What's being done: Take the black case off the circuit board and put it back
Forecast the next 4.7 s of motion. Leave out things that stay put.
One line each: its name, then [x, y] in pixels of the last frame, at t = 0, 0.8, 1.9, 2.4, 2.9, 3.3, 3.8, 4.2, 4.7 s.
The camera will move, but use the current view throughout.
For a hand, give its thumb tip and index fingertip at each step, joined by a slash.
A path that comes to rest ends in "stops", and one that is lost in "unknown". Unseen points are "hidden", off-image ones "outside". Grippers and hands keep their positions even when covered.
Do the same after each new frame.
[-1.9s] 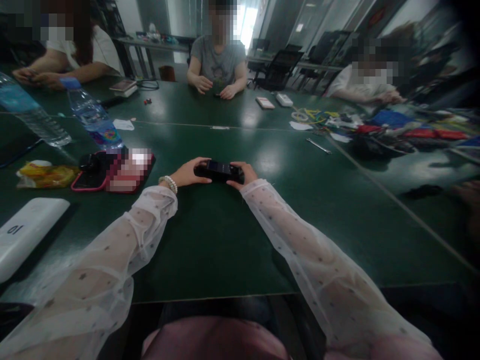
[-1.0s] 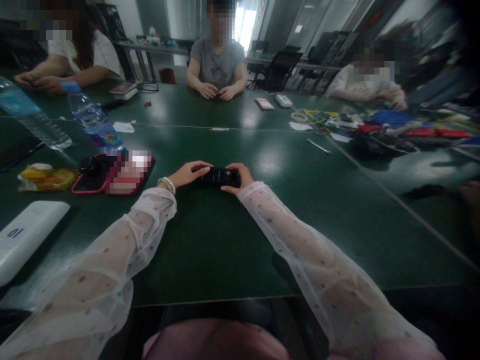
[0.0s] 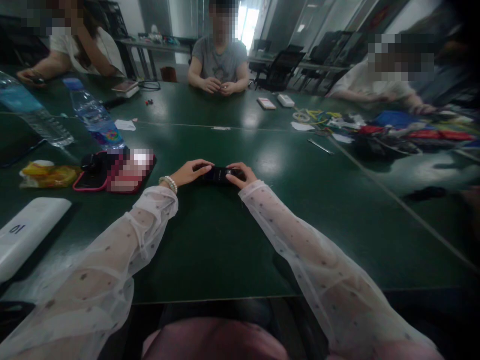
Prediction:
black plastic case: [220, 175] [223, 172] [253, 160] [245, 155] [225, 168] [224, 172] [221, 174] stops
left hand: [212, 167]/[214, 167] [210, 163]/[209, 166] [211, 181]/[211, 167] [211, 181]/[211, 167] [212, 179]/[210, 161] [210, 163]/[211, 161] [211, 165]/[212, 165] [212, 167]/[213, 165] [212, 170]/[214, 166]

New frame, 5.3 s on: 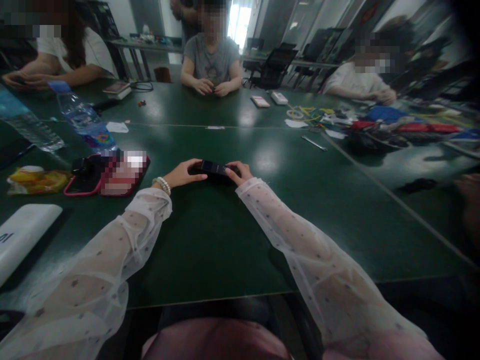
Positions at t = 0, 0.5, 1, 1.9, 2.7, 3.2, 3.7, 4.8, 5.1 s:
black plastic case: [218, 171] [224, 164] [243, 160] [221, 165] [217, 173] [216, 174] [219, 171] [241, 163] [242, 162]
left hand: [206, 178]/[206, 163] [205, 182]/[205, 165] [205, 181]/[205, 166] [206, 180]/[205, 168] [205, 168]/[207, 164] [206, 171]/[208, 167] [198, 171]/[205, 164] stops
right hand: [224, 172]/[226, 168] [226, 172]/[231, 160] [240, 169]/[252, 158] [224, 175]/[228, 157] [222, 177]/[223, 167] [224, 175]/[224, 166] [223, 173]/[226, 164] [243, 160]/[255, 150] [245, 159]/[251, 151]

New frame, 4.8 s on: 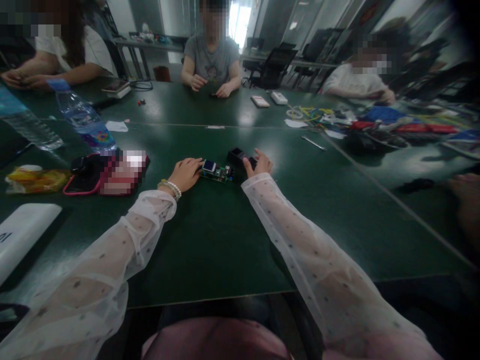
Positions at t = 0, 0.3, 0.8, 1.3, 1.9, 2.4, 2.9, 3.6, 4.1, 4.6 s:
black plastic case: [241, 163] [242, 161] [234, 154] [221, 167] [218, 171] [220, 167] [231, 154] [242, 160] [241, 152] [223, 166]
right hand: [243, 160]/[255, 150] [245, 159]/[251, 151] [234, 165]/[244, 149] [223, 176]/[227, 159] [220, 183]/[222, 163] [224, 178]/[229, 159] [233, 167]/[243, 149] [242, 168]/[254, 151] [241, 164]/[251, 148] [226, 177]/[230, 159]

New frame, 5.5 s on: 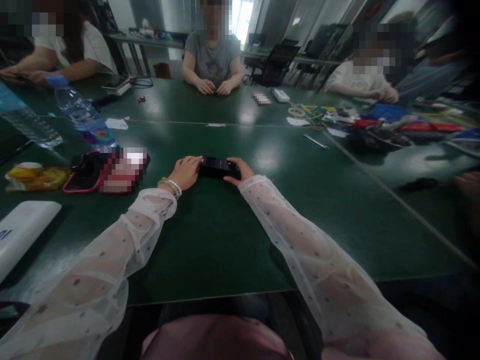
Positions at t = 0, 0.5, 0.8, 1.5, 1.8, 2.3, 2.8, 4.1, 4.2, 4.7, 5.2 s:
black plastic case: [221, 168] [220, 168] [220, 167] [222, 167] [225, 161] [246, 157] [244, 158] [220, 169] stops
right hand: [226, 179]/[227, 160] [225, 179]/[227, 158] [225, 179]/[228, 159] [226, 178]/[229, 161] [227, 172]/[233, 158] [246, 164]/[256, 153] [247, 169]/[254, 152] [226, 182]/[227, 162] stops

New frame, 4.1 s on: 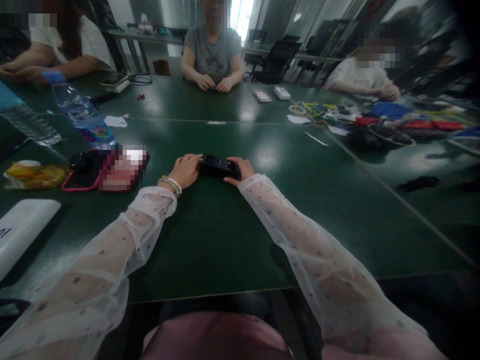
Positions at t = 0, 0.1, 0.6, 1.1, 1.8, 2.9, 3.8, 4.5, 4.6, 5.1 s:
black plastic case: [221, 167] [221, 167] [220, 167] [220, 167] [219, 166] [223, 162] [241, 157] [242, 157] [241, 153] [220, 167]
right hand: [226, 181]/[227, 160] [226, 180]/[226, 160] [226, 181]/[226, 160] [226, 181]/[227, 160] [226, 181]/[226, 160] [226, 174]/[232, 156] [241, 168]/[252, 150] [241, 166]/[250, 151] [241, 163]/[249, 149] [224, 179]/[225, 160]

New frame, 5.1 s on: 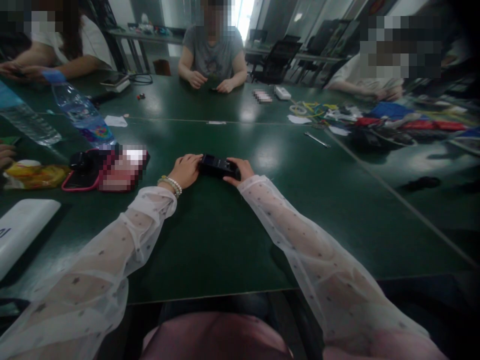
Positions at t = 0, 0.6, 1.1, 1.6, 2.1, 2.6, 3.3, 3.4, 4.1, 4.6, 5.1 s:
black plastic case: [221, 167] [220, 166] [219, 167] [220, 167] [221, 166] [237, 148] [241, 157] [241, 157] [232, 152] [220, 162] [219, 163]
right hand: [225, 179]/[226, 160] [224, 179]/[225, 160] [224, 180]/[225, 160] [224, 180]/[225, 160] [224, 180]/[226, 161] [237, 163]/[248, 147] [240, 167]/[253, 152] [240, 165]/[252, 153] [235, 165]/[243, 148] [226, 174]/[228, 155] [225, 175]/[227, 156]

